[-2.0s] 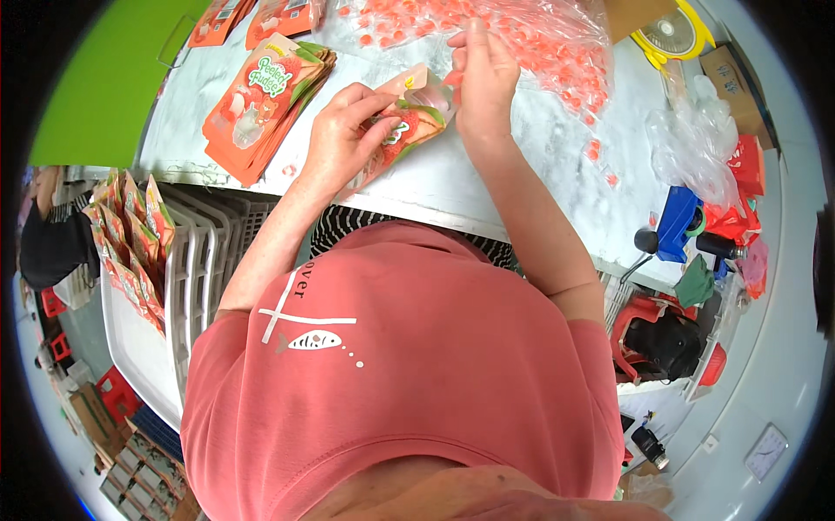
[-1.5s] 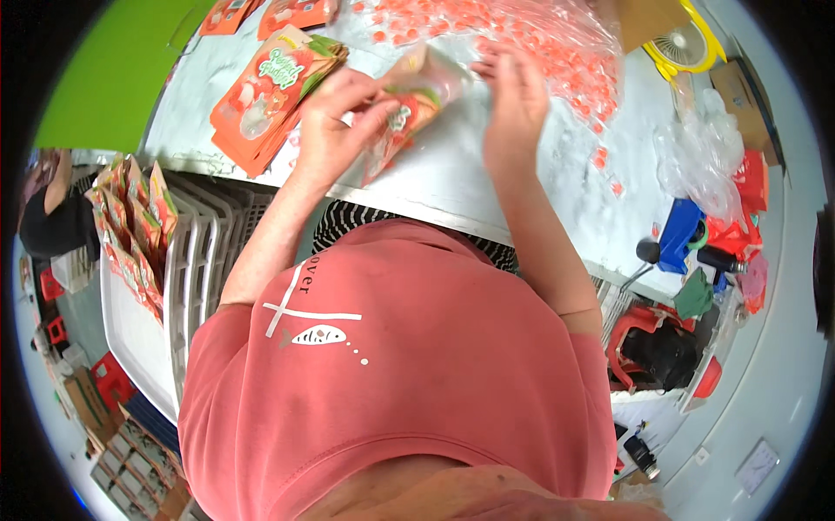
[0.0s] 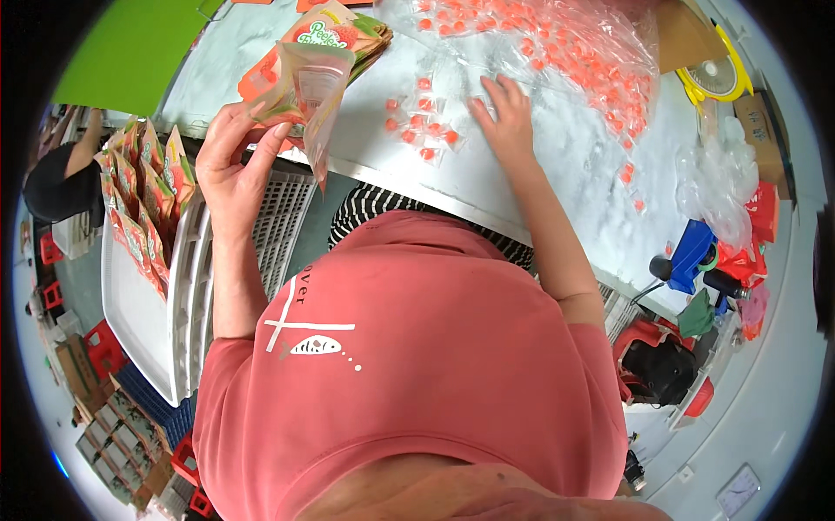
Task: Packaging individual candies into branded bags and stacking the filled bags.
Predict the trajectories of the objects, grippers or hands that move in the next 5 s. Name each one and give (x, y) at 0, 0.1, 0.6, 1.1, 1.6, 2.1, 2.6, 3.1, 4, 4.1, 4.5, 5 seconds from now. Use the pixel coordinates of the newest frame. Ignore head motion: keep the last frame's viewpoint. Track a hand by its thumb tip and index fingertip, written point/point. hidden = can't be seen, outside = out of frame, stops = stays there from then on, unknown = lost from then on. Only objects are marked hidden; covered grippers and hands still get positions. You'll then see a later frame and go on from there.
red Peeled Fudge pouch: (308, 104) (309, 105) (324, 103) (384, 124) (433, 118) (433, 126) (443, 124) (444, 126) (347, 71) (320, 66) (364, 96) (442, 123)
handful of wrapped red candies: (428, 124) (428, 124) (425, 123) (476, 100) (489, 89) (474, 93) (483, 87) (477, 103) hidden hidden hidden hidden
pair of wrapped red candies: (391, 115) (391, 115) (391, 115) (391, 115) (391, 115) (391, 115) (391, 115) (391, 115) (391, 115) (391, 115) (432, 106) (490, 76)
left hand: (283, 130)/(273, 100) (287, 128)/(278, 97) (301, 125)/(291, 97) (364, 127)/(365, 104) (413, 113)/(423, 91) (425, 116)/(430, 100) (431, 115)/(436, 98) (431, 119)/(437, 100) (315, 85)/(311, 58) (288, 84)/(282, 55) (336, 106)/(335, 82) (427, 114)/(432, 93)
right hand: (460, 110)/(471, 82) (451, 128)/(463, 91) (408, 135)/(410, 106) (459, 98)/(460, 87) (475, 76)/(466, 75) (461, 84)/(473, 91) (462, 65)/(476, 73) (503, 45)/(478, 37) (443, 114)/(462, 85) (402, 122)/(413, 89) (426, 99)/(432, 99) (510, 43)/(487, 47)

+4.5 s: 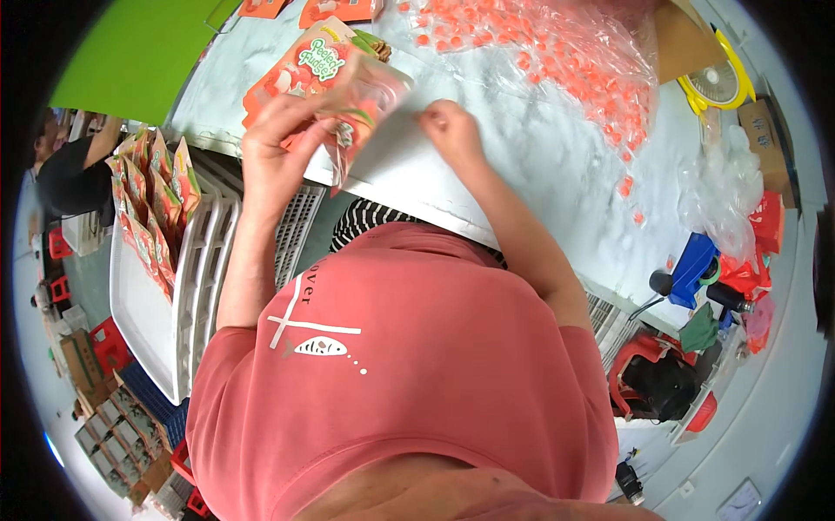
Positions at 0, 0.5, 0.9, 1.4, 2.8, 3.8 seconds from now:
red Peeled Fudge pouch: (356, 115) (433, 139) (437, 142) (444, 146) (468, 176) (477, 200)
pair of wrapped red candies: (429, 121) (476, 91) hidden hidden hidden hidden
left hand: (329, 124)/(328, 101) (418, 130)/(423, 110) (419, 134)/(424, 112) (423, 130)/(433, 106) (440, 151)/(453, 143) (444, 153)/(454, 151)
right hand: (422, 115)/(429, 114) (494, 58)/(474, 63) (468, 126)/(473, 106) (474, 187)/(463, 159) (502, 209)/(503, 186) (533, 200)/(537, 170)

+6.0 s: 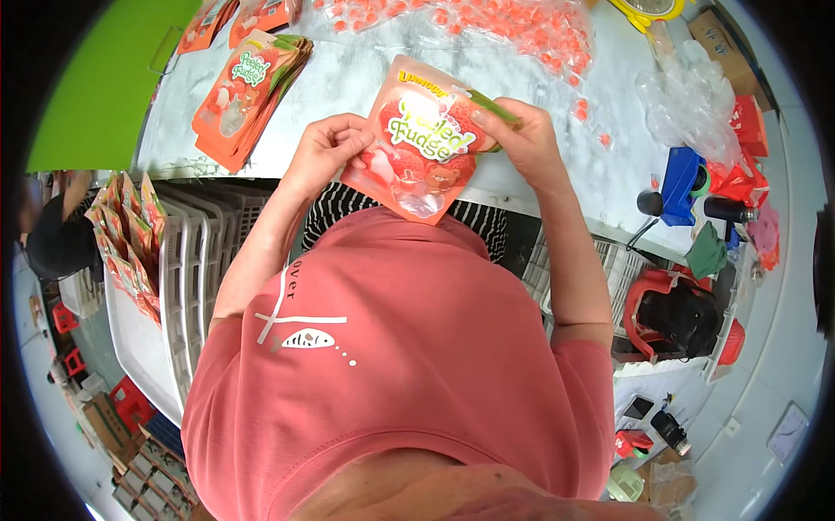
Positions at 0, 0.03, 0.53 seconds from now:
red Peeled Fudge pouch: (420, 141) (420, 142) (401, 136)
left hand: (375, 138)/(380, 136) (372, 137)/(377, 135) (351, 128)/(356, 126)
right hand: (475, 116)/(470, 119) (474, 118)/(469, 121) (453, 134)/(450, 122)

